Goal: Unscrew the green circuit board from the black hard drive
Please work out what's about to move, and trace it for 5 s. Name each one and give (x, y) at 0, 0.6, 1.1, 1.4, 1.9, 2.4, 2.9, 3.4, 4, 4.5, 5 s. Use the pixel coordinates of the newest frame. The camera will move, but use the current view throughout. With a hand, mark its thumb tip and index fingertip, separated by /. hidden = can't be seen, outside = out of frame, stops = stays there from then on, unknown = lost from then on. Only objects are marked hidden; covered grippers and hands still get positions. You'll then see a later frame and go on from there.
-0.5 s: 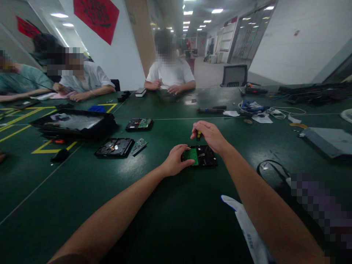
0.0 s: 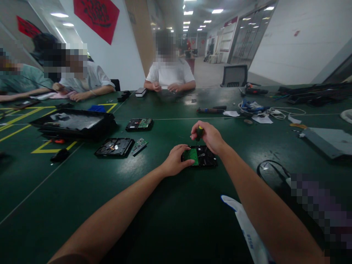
right hand: (198, 120)/(193, 132) (195, 124)/(194, 131) (199, 119)/(193, 131) (193, 125)/(193, 130) (193, 123)/(194, 131) (192, 125)/(193, 131) (195, 122)/(192, 130) (192, 125)/(195, 128) (196, 122)/(191, 129) (193, 125)/(194, 131) (199, 120)/(191, 131)

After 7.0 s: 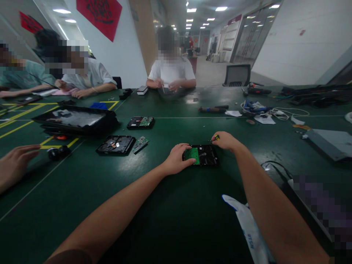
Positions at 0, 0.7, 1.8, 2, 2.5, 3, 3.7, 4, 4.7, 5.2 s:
yellow and black screwdriver: (216, 138) (217, 137) (214, 138) (214, 138) (217, 139) (217, 139) (217, 139) (216, 139) (195, 146) (193, 146)
left hand: (194, 160)/(193, 148) (194, 160)/(192, 147) (194, 171)/(192, 147) stops
right hand: (214, 142)/(213, 141) (215, 141)/(214, 140) (209, 141)/(212, 141) (210, 141)/(212, 141) (212, 143)/(214, 143) (214, 143)/(214, 143) (214, 143)/(215, 143) (215, 141)/(216, 141) (192, 149)/(192, 148) (191, 149)/(192, 149)

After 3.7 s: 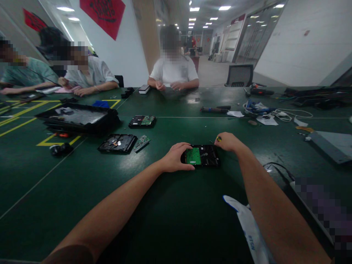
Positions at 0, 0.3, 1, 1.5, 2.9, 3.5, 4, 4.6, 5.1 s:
yellow and black screwdriver: (219, 139) (218, 139) (196, 146) (195, 146) (195, 147) (195, 147) (198, 143) (200, 129) (199, 132)
right hand: (216, 143)/(217, 143) (217, 141)/(218, 141) (193, 149)/(193, 148) (193, 149)/(194, 149) (193, 151)/(193, 149) (193, 150)/(193, 148) (196, 145)/(196, 146) (194, 130)/(196, 130) (193, 132)/(194, 132)

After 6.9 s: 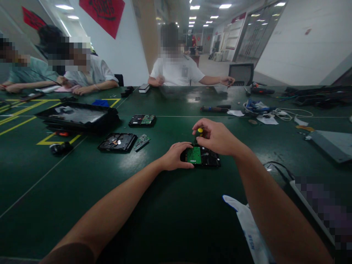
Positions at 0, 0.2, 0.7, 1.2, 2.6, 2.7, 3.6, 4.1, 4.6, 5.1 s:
right hand: (198, 139)/(193, 132) (196, 138)/(196, 135) (194, 138)/(197, 136) (195, 139)/(196, 137) (197, 135)/(192, 127) (195, 133)/(193, 128) (193, 130)/(196, 131) (194, 128)/(189, 129) (195, 125)/(190, 130) (193, 128)/(193, 133)

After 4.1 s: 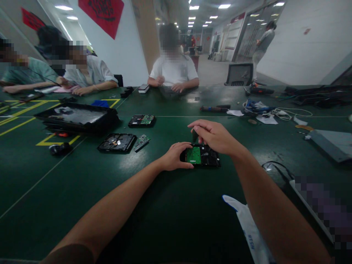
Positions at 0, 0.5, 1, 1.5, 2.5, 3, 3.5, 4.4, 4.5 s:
right hand: (194, 128)/(189, 129) (194, 125)/(189, 130) (193, 128)/(193, 133) (194, 130)/(197, 131) (193, 130)/(192, 132) (197, 130)/(194, 130) stops

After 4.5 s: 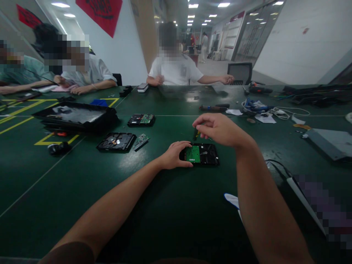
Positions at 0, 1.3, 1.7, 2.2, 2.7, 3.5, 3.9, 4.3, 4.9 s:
right hand: (196, 128)/(193, 128) (195, 131)/(195, 133) (194, 130)/(190, 132) (194, 130)/(194, 134) (195, 132)/(190, 134) (195, 131)/(191, 132) stops

